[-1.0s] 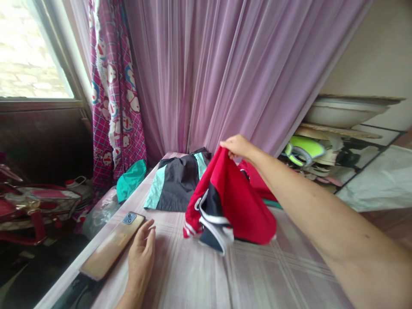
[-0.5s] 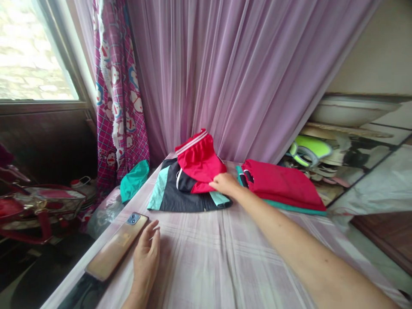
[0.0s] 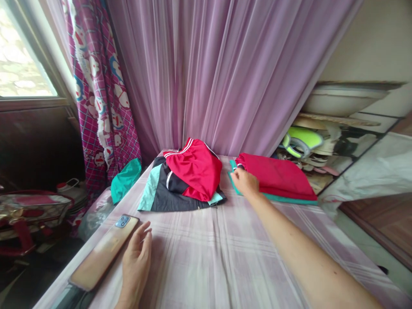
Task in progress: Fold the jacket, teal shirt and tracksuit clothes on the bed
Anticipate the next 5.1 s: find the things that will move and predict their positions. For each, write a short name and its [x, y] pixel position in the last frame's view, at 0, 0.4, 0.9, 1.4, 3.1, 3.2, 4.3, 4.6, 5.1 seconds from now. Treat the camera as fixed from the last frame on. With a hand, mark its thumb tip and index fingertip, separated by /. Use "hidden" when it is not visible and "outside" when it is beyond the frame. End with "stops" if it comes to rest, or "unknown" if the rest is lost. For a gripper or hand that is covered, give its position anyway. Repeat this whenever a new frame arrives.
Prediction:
red, black and white tracksuit top: [278, 177] [278, 177] [238, 209] [205, 113] [170, 196] stops
red and black tracksuit jacket: hidden hidden [292, 184] [292, 184] [289, 210] [252, 171] [174, 161] stops
teal shirt: [283, 199] [283, 199] [283, 199] [283, 199] [283, 199] [280, 195] [271, 182] [269, 178] [247, 174]
right hand: [231, 175]/[234, 177] [254, 171]/[255, 177] [261, 149]/[273, 158] [222, 55]/[216, 76] [274, 123]/[271, 131] [260, 84]/[250, 96] [252, 189]/[251, 190] [272, 173]/[267, 176] unknown

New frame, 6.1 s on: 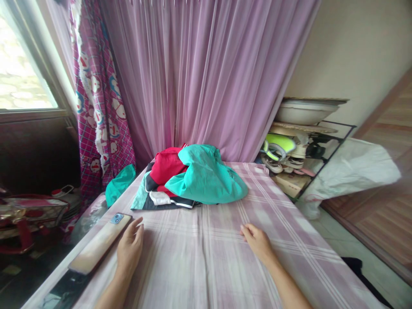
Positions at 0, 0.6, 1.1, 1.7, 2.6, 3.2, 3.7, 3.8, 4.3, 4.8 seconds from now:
teal shirt: [206, 178] [206, 178] [206, 178] [209, 177] [211, 199] [211, 195] [220, 199] [219, 195] [225, 197] [213, 174]
left hand: [143, 224]/[142, 219] [157, 233]/[160, 227] [156, 253]/[160, 246] [185, 193]/[175, 180] [193, 265]/[191, 270] [187, 201]/[180, 204] [219, 197]/[218, 187] [244, 228]/[249, 219] [254, 239]/[250, 235] unknown
right hand: [241, 225]/[241, 235] [255, 244]/[252, 249] [259, 256]/[256, 259] [258, 254]/[255, 261] [260, 254]/[255, 257] [261, 255]/[255, 258] [283, 249]/[273, 248] [300, 252]/[289, 246] [290, 255]/[285, 244] unknown

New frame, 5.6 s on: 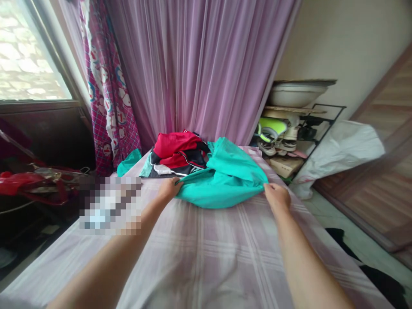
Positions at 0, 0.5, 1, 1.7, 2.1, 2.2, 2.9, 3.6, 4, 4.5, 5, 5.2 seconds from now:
red, black and white tracksuit top: [172, 163] [172, 163] [172, 163] [177, 166] [175, 160] [178, 156] [177, 156] [171, 153] stops
red and black tracksuit jacket: [180, 147] [180, 147] [180, 147] [180, 143] [181, 141] stops
teal shirt: [224, 179] [224, 189] stops
dark jacket with mint panels: [151, 171] [151, 171] [151, 171] [151, 171] [169, 172] [172, 170] [164, 159] [159, 159] stops
left hand: [182, 183]/[181, 183] [185, 206]/[183, 209] [189, 196]/[183, 184] [175, 177]/[181, 154] [180, 160]/[184, 147] [181, 154]/[185, 143] [180, 165]/[183, 153] [180, 172]/[180, 168] [193, 184]/[192, 183] [184, 184]/[181, 184] [184, 189]/[180, 189] [183, 189]/[180, 188]
right hand: [263, 185]/[262, 188] [245, 183]/[253, 173] [253, 187]/[252, 182] [232, 190]/[234, 183] [233, 192]/[234, 184] [233, 192]/[234, 184] [232, 190]/[234, 184] [231, 187]/[234, 181] [236, 179]/[234, 181] [246, 191]/[254, 183] [253, 191]/[253, 189] [252, 192]/[253, 188]

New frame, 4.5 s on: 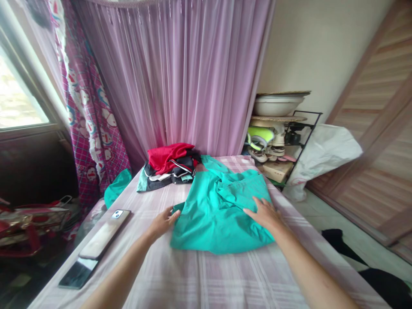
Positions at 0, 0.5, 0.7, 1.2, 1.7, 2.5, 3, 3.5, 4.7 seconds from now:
teal shirt: [222, 210] [222, 210] [222, 210] [221, 209] [214, 201] [196, 191] [201, 205] [203, 202] [201, 213]
left hand: [180, 211]/[177, 209] [180, 216]/[177, 215] [180, 216]/[176, 215] [177, 206]/[176, 208] [183, 174]/[184, 175] [150, 161]/[146, 164] [175, 172]/[175, 168] unknown
right hand: [246, 209]/[253, 198] [253, 209]/[253, 205] [252, 209]/[253, 204] [252, 210]/[252, 205] [217, 175]/[206, 161] [190, 230]/[189, 227] [176, 180]/[180, 175] [176, 166]/[182, 170] [236, 218]/[233, 191]

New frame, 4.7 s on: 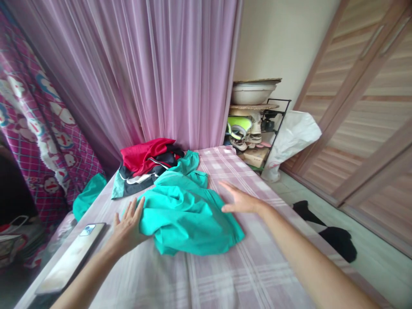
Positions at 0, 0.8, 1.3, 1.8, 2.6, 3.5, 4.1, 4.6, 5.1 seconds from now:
teal shirt: [187, 210] [194, 193] [174, 168] [202, 204] [196, 214] [198, 231] [196, 234] [197, 223] [180, 210]
left hand: [152, 231]/[145, 198] [152, 228]/[153, 196] [108, 162]/[110, 152] [164, 233]/[169, 221] [160, 198]/[161, 193] [180, 211]/[180, 212] [173, 224]/[174, 218] [162, 204]/[159, 200] [158, 213]/[154, 205]
right hand: [221, 211]/[216, 183] [220, 178]/[218, 172] [220, 147]/[219, 135] [253, 205]/[241, 193] [216, 193]/[216, 189] [225, 236]/[222, 238] [201, 189]/[207, 194] [205, 120]/[203, 126] [202, 174]/[204, 171]

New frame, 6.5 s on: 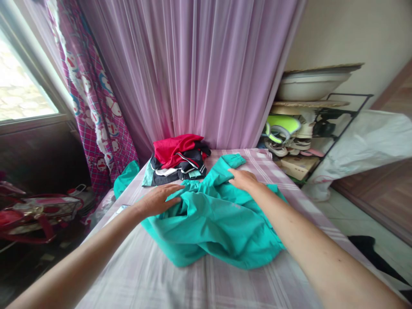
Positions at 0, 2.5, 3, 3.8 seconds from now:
teal shirt: [216, 219] [207, 202] [214, 208] [226, 218]
left hand: [181, 198]/[186, 188] [168, 205]/[164, 194] unknown
right hand: [230, 181]/[228, 171] [259, 200]/[268, 202] unknown

